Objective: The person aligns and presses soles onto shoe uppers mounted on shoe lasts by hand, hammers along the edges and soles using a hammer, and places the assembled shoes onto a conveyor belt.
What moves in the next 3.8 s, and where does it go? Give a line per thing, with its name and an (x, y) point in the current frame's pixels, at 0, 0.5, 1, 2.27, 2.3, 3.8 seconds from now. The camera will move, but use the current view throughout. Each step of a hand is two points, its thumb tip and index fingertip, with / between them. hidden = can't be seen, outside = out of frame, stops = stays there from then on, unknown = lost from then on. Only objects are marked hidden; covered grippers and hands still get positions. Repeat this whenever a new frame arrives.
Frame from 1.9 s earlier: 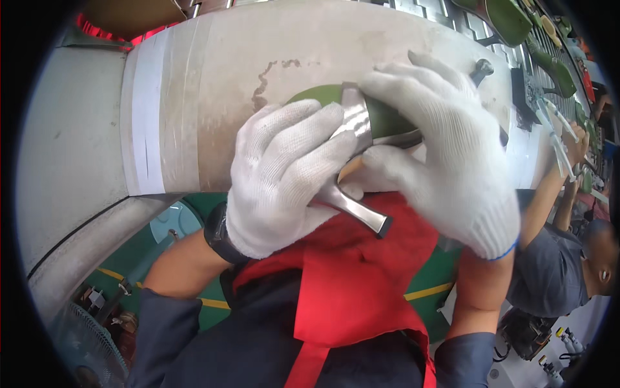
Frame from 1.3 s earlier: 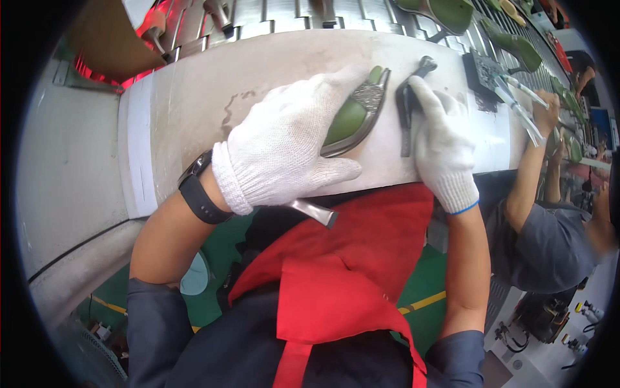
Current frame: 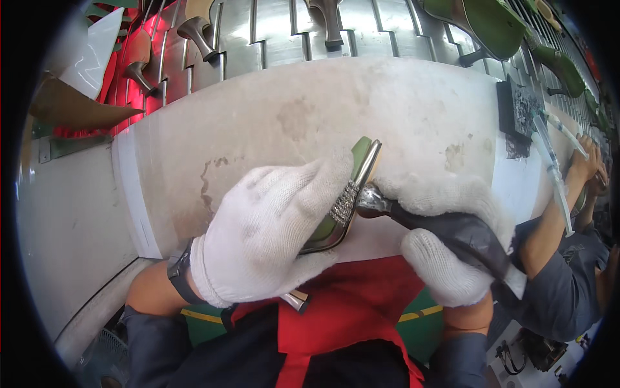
silver high-heeled shoe on green last: (325, 228) (335, 224) (353, 219) (314, 216) (318, 217) (340, 319)
black cobbler's hammer: (450, 233) (433, 234) (358, 326) (299, 333) (296, 333) (469, 383)
left hand: (319, 248)/(343, 163) (324, 246)/(351, 156) (329, 245)/(354, 161) (297, 205)/(314, 170) (298, 207)/(315, 172) (367, 316)/(422, 305)
right hand: (407, 244)/(413, 196) (404, 232)/(412, 184) (363, 286)/(362, 264) (309, 283)/(308, 276) (309, 284)/(308, 276) (463, 313)/(492, 257)

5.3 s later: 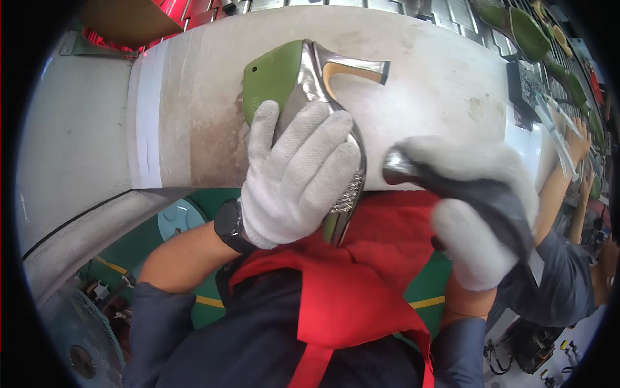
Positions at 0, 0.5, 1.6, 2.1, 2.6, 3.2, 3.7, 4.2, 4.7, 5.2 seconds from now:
silver high-heeled shoe on green last: (305, 107) (303, 108) (300, 103) (303, 126) (300, 130) (309, 123) (323, 139) (331, 156) (323, 146) (310, 100)
black cobbler's hammer: (475, 199) (429, 246) (433, 215) (440, 114) (410, 42) (402, 78) (407, 78) (424, 173) (424, 165) (434, 108)
left hand: (343, 171)/(348, 142) (334, 181)/(340, 161) (330, 160)/(337, 140) (337, 165)/(330, 180) (336, 168)/(333, 179) (310, 177)/(308, 36) (303, 158)/(342, 62) (319, 164)/(361, 121) (313, 161)/(351, 114) (316, 119)/(310, 23)
right hand: (422, 208)/(425, 160) (372, 257)/(394, 216) (387, 217)/(401, 177) (394, 141)/(396, 114) (369, 99)/(355, 88) (421, 25)/(387, 48) (421, 35)/(389, 46) (449, 138)/(414, 128) (455, 162)/(405, 142) (439, 130)/(450, 77)

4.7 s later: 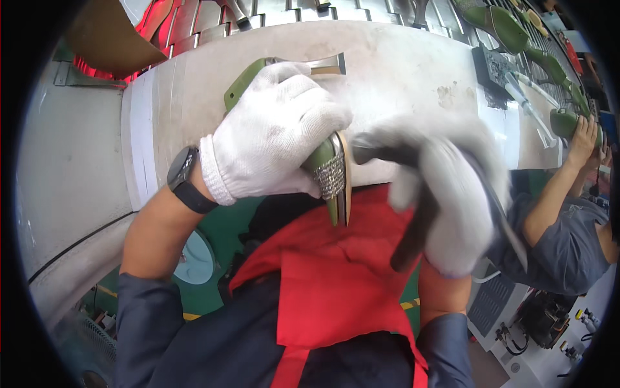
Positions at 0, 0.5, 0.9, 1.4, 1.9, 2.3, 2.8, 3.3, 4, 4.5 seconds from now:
silver high-heeled shoe on green last: (323, 155) (311, 110) outside outside stops
black cobbler's hammer: (421, 160) (423, 108) (393, 111) stops
tan sole with silver heel: (419, 10) (419, 10) (419, 10) outside outside outside (440, 99) (332, 61) (318, 63) (323, 84)
silver shoe upper on green last: hidden outside outside outside outside outside (383, 108) (272, 52) (299, 68) (308, 74)
left hand: (313, 171)/(348, 122) (317, 129)/(308, 39) outside (364, 90)/(356, 77) (358, 103)/(357, 85) (358, 110)/(353, 93) (342, 65)/(345, 10) (154, 29)/(226, 4) (190, 46)/(244, 16) (198, 40)/(235, 19)
right hand: (449, 153)/(402, 142) (428, 129)/(434, 79) outside outside outside outside (426, 76)/(402, 76) (379, 18)/(379, 15) (308, 79)/(303, 97) (311, 115)/(315, 125)

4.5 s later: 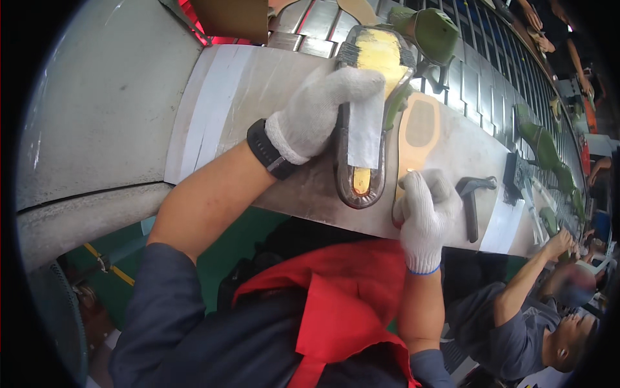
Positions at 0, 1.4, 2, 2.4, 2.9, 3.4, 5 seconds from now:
tan sole with silver heel: (415, 150) (418, 252) (418, 256) (421, 281) (421, 292) (445, 254) (379, 288)
silver shoe upper on green last: (368, 116) (382, 157) (386, 170) (388, 180) (381, 186) (371, 177) (363, 184)
left hand: (373, 75)/(393, 70) (444, 351)/(485, 184) (419, 346)/(492, 206) (453, 286)/(492, 221) (461, 303)/(497, 241) (527, 136)/(523, 183) (408, 340)/(443, 219)
right hand: (406, 175)/(404, 183) (387, 278)/(364, 273) (384, 287)/(369, 272) (386, 297)/(368, 290) (380, 303)/(367, 290) (449, 273)/(411, 251) (364, 311)/(375, 297)

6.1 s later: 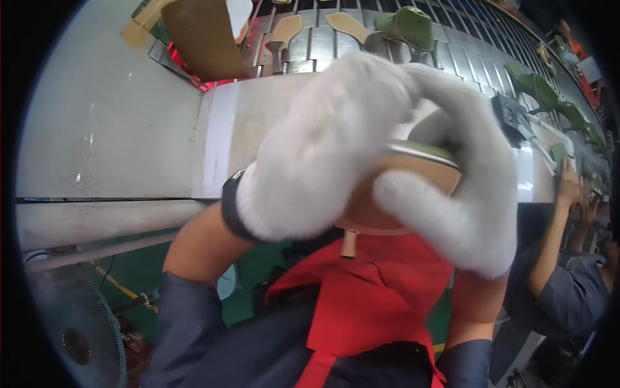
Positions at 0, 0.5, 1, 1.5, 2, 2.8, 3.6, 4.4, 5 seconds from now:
tan sole with silver heel: (387, 189) (365, 158) (365, 148) (352, 149) (353, 167) (395, 163) (398, 166) (347, 169) (363, 167)
silver shoe upper on green last: (421, 151) (342, 165) (339, 152) (331, 157) (330, 166) (367, 173) (369, 179) (341, 144) (354, 142)
left hand: (355, 74)/(379, 92) (353, 65)/(368, 78) (330, 57)/(379, 96) (327, 58)/(377, 104) (339, 78)/(358, 96) (402, 88)/(409, 90) (405, 93)/(418, 87) (330, 185)/(325, 138) (340, 202)/(317, 150)
right hand: (395, 180)/(412, 107) (381, 184)/(399, 150) (371, 145)/(367, 108) (367, 154)/(349, 108) (384, 106)/(385, 99) (390, 114)/(398, 108) (386, 149)/(397, 130) (355, 166)/(348, 115) (361, 188)/(379, 157)

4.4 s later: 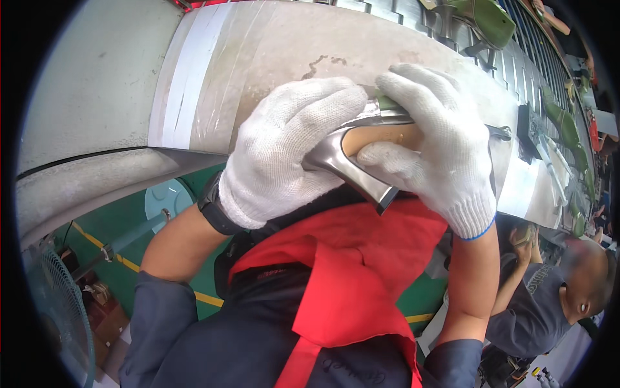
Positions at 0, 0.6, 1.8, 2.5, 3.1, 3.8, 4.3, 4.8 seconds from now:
black cobbler's hammer: (497, 134) (497, 134) (497, 134) (497, 134) (474, 137) (501, 114) (491, 157) (423, 208)
tan sole with silver heel: (373, 144) (394, 146) (390, 262) (409, 234) (377, 146) (385, 153) (381, 153) (386, 146)
silver shoe upper on green last: (373, 109) (389, 110) (372, 254) (402, 199) (376, 116) (387, 130) (390, 132) (395, 126)
left hand: (342, 157)/(360, 96) (354, 184)/(343, 110) (366, 239)/(373, 240) (405, 260)/(419, 169) (350, 142)/(390, 78) (363, 150)/(420, 82) (375, 149)/(423, 82) (373, 143)/(424, 78)
right hand: (380, 140)/(392, 75) (386, 173)/(404, 134) (339, 290)/(344, 249) (337, 259)/(350, 205) (480, 151)/(489, 119) (477, 104)/(464, 78) (441, 171)/(437, 123) (377, 186)/(416, 157)

